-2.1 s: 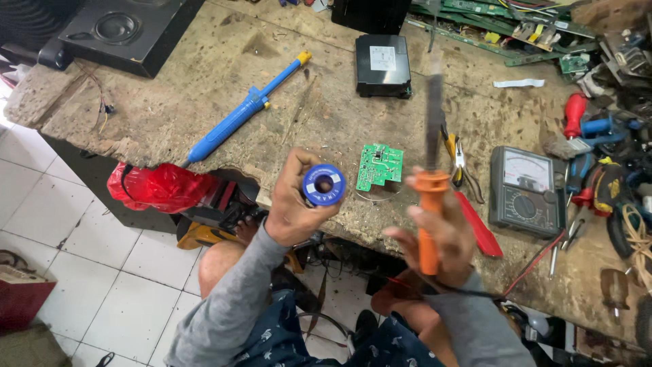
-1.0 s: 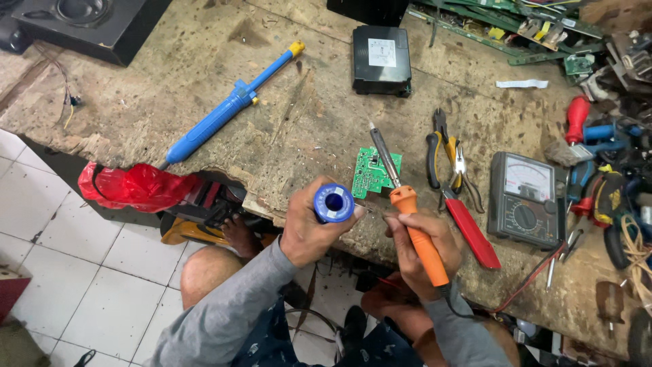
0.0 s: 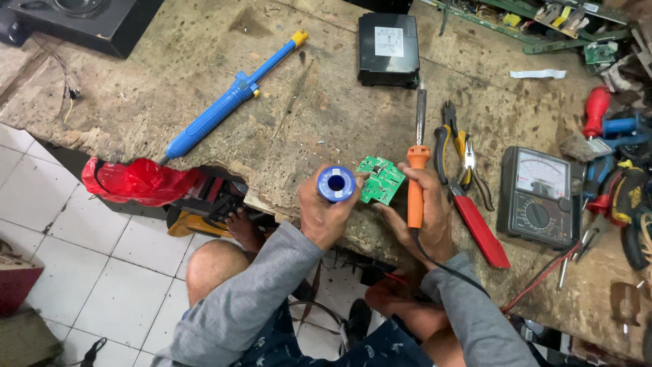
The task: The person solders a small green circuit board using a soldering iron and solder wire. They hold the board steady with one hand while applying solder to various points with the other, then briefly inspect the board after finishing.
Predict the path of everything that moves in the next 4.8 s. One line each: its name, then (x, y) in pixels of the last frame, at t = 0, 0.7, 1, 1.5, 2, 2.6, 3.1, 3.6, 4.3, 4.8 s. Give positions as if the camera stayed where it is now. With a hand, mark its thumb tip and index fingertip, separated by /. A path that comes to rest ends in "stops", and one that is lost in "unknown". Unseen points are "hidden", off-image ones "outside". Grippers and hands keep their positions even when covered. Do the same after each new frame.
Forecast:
orange-handled soldering iron: (419, 156) (431, 176) (471, 218) (469, 236) (463, 233) (458, 233) (461, 235) (456, 234) (448, 236) (449, 237)
blue solder wire spool: (336, 183) (351, 194) stops
small green circuit board: (380, 179) (391, 185) stops
left hand: (364, 181)/(355, 183) (375, 191)/(370, 188) (374, 190)/(368, 185) (379, 190)/(373, 185) stops
right hand: (376, 204)/(407, 172) (381, 211)/(417, 189) (459, 255)/(472, 231) (488, 248)/(487, 240) (481, 246)/(480, 237) (471, 245)/(472, 238) (476, 248)/(475, 238) (470, 247)/(470, 240) (454, 249)/(457, 242) (455, 252)/(459, 243)

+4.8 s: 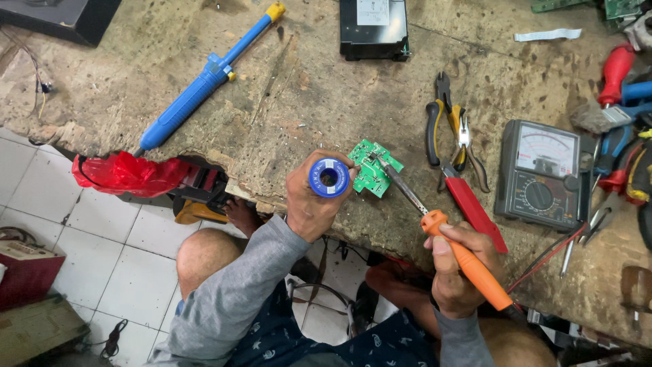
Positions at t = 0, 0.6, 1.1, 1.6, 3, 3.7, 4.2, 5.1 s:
orange-handled soldering iron: (435, 222) (431, 226) (427, 228) (408, 235) (396, 241) stops
right hand: (441, 239)/(446, 229) (436, 242)/(443, 233) (427, 245)/(434, 236) (407, 249)/(402, 250) (402, 261)/(385, 256) stops

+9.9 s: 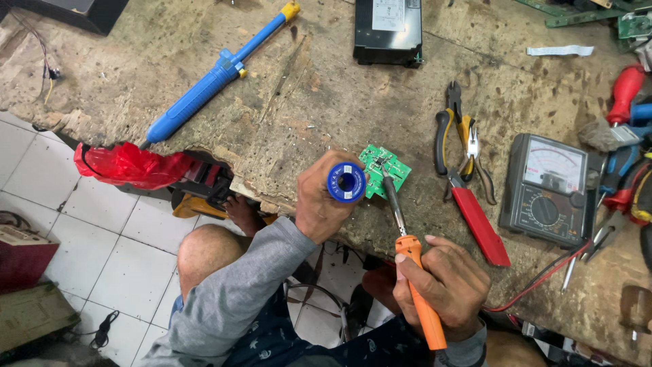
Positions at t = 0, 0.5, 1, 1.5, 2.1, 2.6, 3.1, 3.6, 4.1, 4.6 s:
right hand: (406, 265)/(399, 262) (411, 269)/(409, 268) (409, 263)/(402, 263) (413, 259)/(405, 256) (414, 260)/(406, 257) (412, 259)/(404, 254) (412, 258)/(411, 255) (410, 261)/(410, 259) (411, 259)/(405, 257) (412, 259)/(405, 257)

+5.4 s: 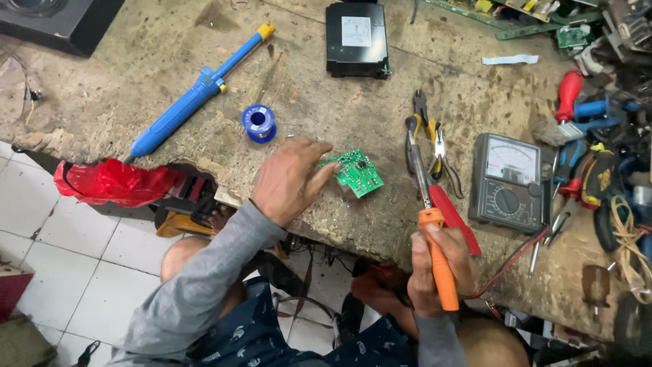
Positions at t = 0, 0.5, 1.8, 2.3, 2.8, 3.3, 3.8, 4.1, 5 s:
orange-handled soldering iron: (431, 219) (434, 211) (526, 233) (409, 162) (405, 177) (438, 228) (460, 247) (453, 252) (453, 256)
small green circuit board: (356, 172) (351, 170) (353, 179) (346, 172) (353, 179) (358, 178) (362, 183) (365, 186) (370, 186)
small needle-nose pliers with silver jaws: (440, 156) (440, 156) (460, 82) (331, 165) (338, 168) (344, 165) (347, 164) (354, 162) (364, 174)
left hand: (338, 166)/(330, 150) (332, 153)/(338, 144) (470, 82)/(470, 81) (337, 174)/(332, 156) (337, 172)/(343, 157) (339, 168)/(345, 154) (353, 182)/(357, 154) (354, 177)/(363, 156) (362, 184)/(364, 166)
right hand: (421, 237)/(432, 228) (405, 233)/(418, 219) (488, 248)/(508, 240) (357, 183)/(393, 160) (354, 195)/(383, 177) (444, 255)/(453, 226) (484, 258)/(480, 252) (473, 268)/(471, 256) (474, 273)/(472, 259)

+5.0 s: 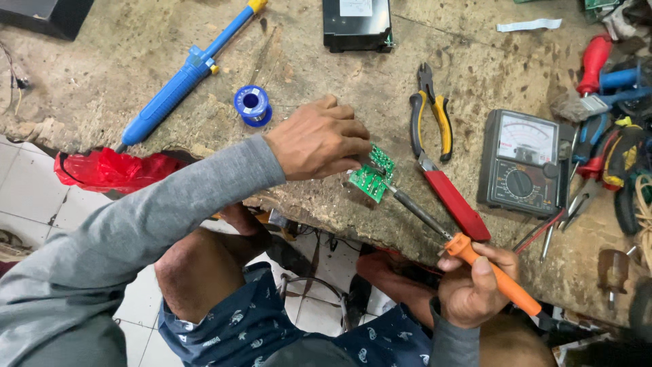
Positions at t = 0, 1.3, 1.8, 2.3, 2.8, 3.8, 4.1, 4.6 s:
orange-handled soldering iron: (459, 246) (424, 167) (425, 171) (425, 171) (425, 171) (472, 220) (465, 216) (465, 217)
small needle-nose pliers with silver jaws: (365, 160) (352, 158) (363, 167) (360, 166) (366, 168) stops
left hand: (363, 171)/(366, 151) (351, 169)/(358, 146) (353, 175)/(363, 163) (355, 172)/(364, 160) (356, 172)/(368, 163) (355, 174)/(359, 166) stops
right hand: (481, 263)/(480, 249) (371, 192)/(404, 169) (364, 192)/(405, 171) (365, 191)/(405, 171) (364, 192)/(406, 171) (497, 227)/(494, 224) (489, 227)/(485, 214) (487, 228)/(486, 215)

